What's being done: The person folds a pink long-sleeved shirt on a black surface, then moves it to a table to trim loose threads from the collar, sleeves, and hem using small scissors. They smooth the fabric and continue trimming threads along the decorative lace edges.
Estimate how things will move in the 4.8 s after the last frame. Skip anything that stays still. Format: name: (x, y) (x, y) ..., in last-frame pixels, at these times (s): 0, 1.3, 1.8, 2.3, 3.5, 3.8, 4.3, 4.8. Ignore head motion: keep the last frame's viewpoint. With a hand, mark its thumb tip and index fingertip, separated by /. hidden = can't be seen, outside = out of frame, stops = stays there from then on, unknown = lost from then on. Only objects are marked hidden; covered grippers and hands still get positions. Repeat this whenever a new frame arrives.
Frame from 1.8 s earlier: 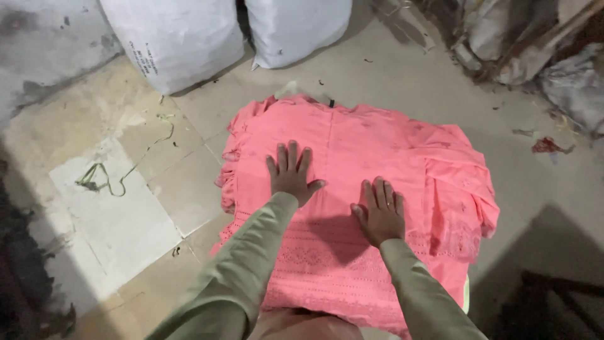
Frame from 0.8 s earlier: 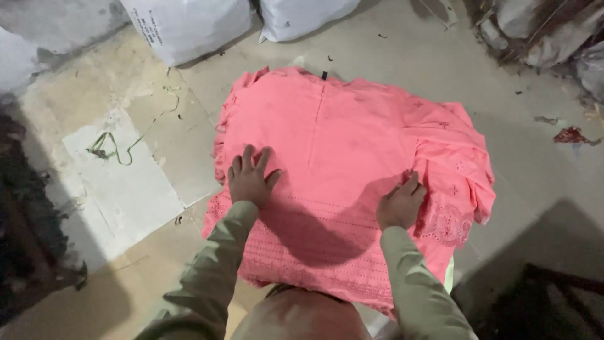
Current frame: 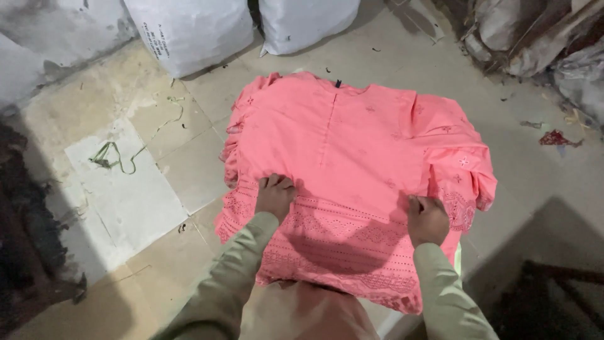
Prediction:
pink long-sleeved shirt: (340, 184) (341, 206) (338, 205) (354, 226) outside outside outside outside
left hand: (292, 201)/(290, 197) (302, 132)/(307, 114) (303, 126)/(300, 124) (377, 97)/(367, 103) outside outside outside outside
right hand: (411, 199)/(414, 203) (376, 149)/(386, 121) (390, 139)/(392, 137) (484, 162)/(497, 177) unknown

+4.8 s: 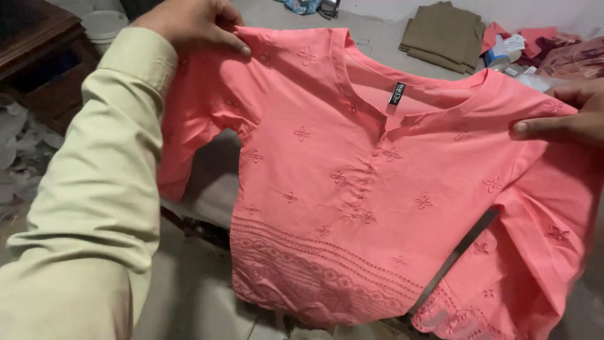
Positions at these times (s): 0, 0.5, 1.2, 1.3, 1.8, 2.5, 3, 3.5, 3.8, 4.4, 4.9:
pink long-sleeved shirt: (354, 203) (365, 170) (354, 180) (353, 179) (353, 179) (359, 183) (358, 179) (356, 185) (357, 186) (353, 191) (353, 191)
left hand: (247, 59)/(236, 49) (343, 112)/(343, 107) (364, 151)/(362, 150) (364, 152)/(362, 150) (363, 150)/(367, 140) (359, 151)/(359, 152) (360, 140)/(362, 144) (355, 150)/(346, 142) (358, 145)/(348, 143) (361, 155)/(364, 149) (357, 158)/(366, 147)
right hand: (508, 131)/(517, 119) (409, 147)/(407, 143) (370, 156)/(372, 147) (369, 157)/(371, 149) (363, 162)/(369, 151) (380, 160)/(379, 157) (377, 159)/(380, 156) (386, 162)/(388, 166) (383, 155)/(390, 153) (366, 159)/(373, 151) (357, 160)/(371, 149)

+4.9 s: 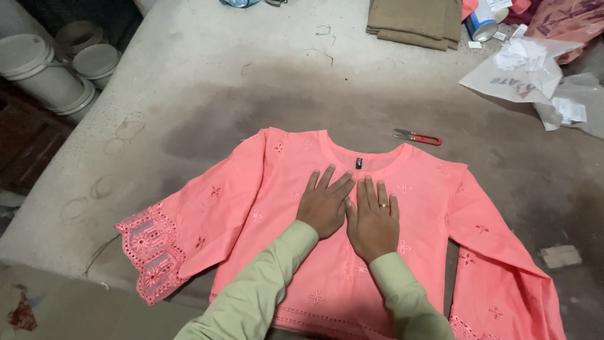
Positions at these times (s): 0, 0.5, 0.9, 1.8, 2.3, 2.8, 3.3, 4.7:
pink long-sleeved shirt: (347, 250) (347, 250) (352, 241) (354, 235) (352, 240) (352, 243) (352, 244) (356, 246)
small red thread scissors: (418, 138) (418, 138) (418, 138) (407, 133) (375, 190) (366, 194) (367, 190) (393, 218)
left hand: (346, 200)/(354, 181) (353, 183)/(350, 168) (356, 182)/(349, 168) (350, 180)/(349, 174) (353, 187)/(354, 178) (353, 188)/(361, 180) (353, 189)/(361, 180) (369, 197)/(374, 195)
right hand: (347, 204)/(360, 184) (349, 210)/(361, 187) (362, 195)/(364, 185) (408, 135)/(414, 134) (363, 189)/(366, 191) (361, 198)/(366, 203) (364, 194)/(369, 201) (381, 215)/(383, 217)

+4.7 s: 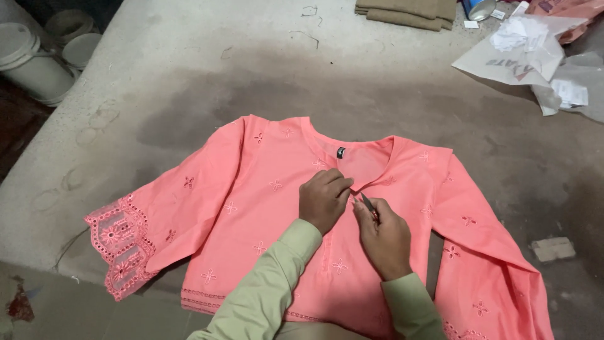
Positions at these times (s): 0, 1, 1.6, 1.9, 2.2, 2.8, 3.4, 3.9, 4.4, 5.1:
left hand: (347, 186)/(352, 184) (350, 186)/(354, 186) (350, 189)/(353, 189) (347, 194)/(349, 200) (346, 192)/(347, 199) (350, 195)/(349, 198) (350, 194)/(350, 198) (350, 194)/(351, 198) (349, 195)/(351, 199) (304, 218)/(315, 208)
right hand: (358, 205)/(361, 207) (362, 200)/(359, 207) (359, 201)/(362, 204) (361, 214)/(360, 214) (364, 213)/(360, 215) (359, 209)/(359, 215) (361, 208)/(358, 215) (363, 207)/(361, 213) (364, 206)/(362, 214) (356, 219)/(366, 207)

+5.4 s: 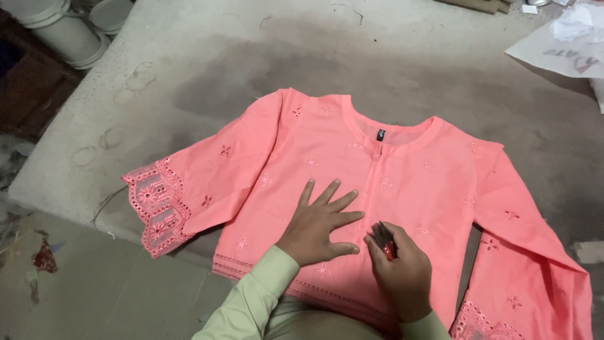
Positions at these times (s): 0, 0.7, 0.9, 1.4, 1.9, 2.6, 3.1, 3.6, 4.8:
pink long-sleeved shirt: (363, 219) (363, 219) (363, 219) (336, 202) (270, 171) (266, 176) (275, 179) (262, 178) (239, 172)
small red thread scissors: (386, 243) (373, 241) (362, 225) (231, 194) (157, 167) (182, 133) (193, 141) (185, 145) (120, 169)
left hand: (358, 251)/(363, 216) (348, 274)/(362, 208) (334, 251)/(332, 199) (120, 217)/(124, 188) (97, 142)/(92, 147) (78, 159)/(96, 141) (83, 165)/(94, 163) (79, 151)/(99, 161) (88, 177)/(94, 181)
right hand: (369, 239)/(377, 226) (352, 237)/(358, 230) (341, 224)/(343, 218) (216, 195)/(211, 190) (149, 170)/(145, 157) (163, 132)/(167, 132) (178, 138)/(182, 137) (168, 144)/(172, 143) (92, 180)/(113, 175)

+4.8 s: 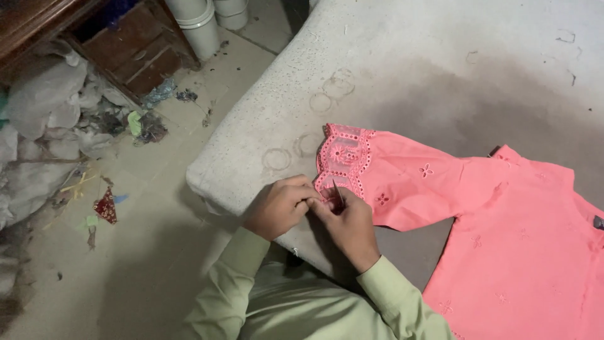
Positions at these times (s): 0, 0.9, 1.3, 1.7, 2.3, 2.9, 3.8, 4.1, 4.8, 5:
pink long-sleeved shirt: (533, 264) (525, 259) (526, 262) (524, 258) (518, 252) (512, 248) (555, 271) (590, 283) (564, 304) (564, 304)
small red thread scissors: (337, 198) (350, 207) (348, 207) (349, 203) (307, 216) (306, 216) (424, 203) (506, 207) (519, 223) (568, 288)
left hand: (309, 201)/(315, 208) (314, 204)/(317, 209) (302, 206)/(314, 198) (299, 204)/(303, 207) (288, 205)/(291, 208) (289, 210)/(293, 212) (322, 187)/(317, 182) (337, 57)/(336, 53) (481, 238)/(480, 208) (525, 271)/(530, 238)
right hand: (309, 204)/(323, 200) (334, 201)/(332, 205) (335, 203)/(332, 208) (335, 198)/(330, 201) (301, 224)/(314, 232) (301, 220)/(304, 222) (409, 198)/(416, 191) (495, 201)/(502, 194) (514, 222)/(513, 205) (556, 281)/(561, 263)

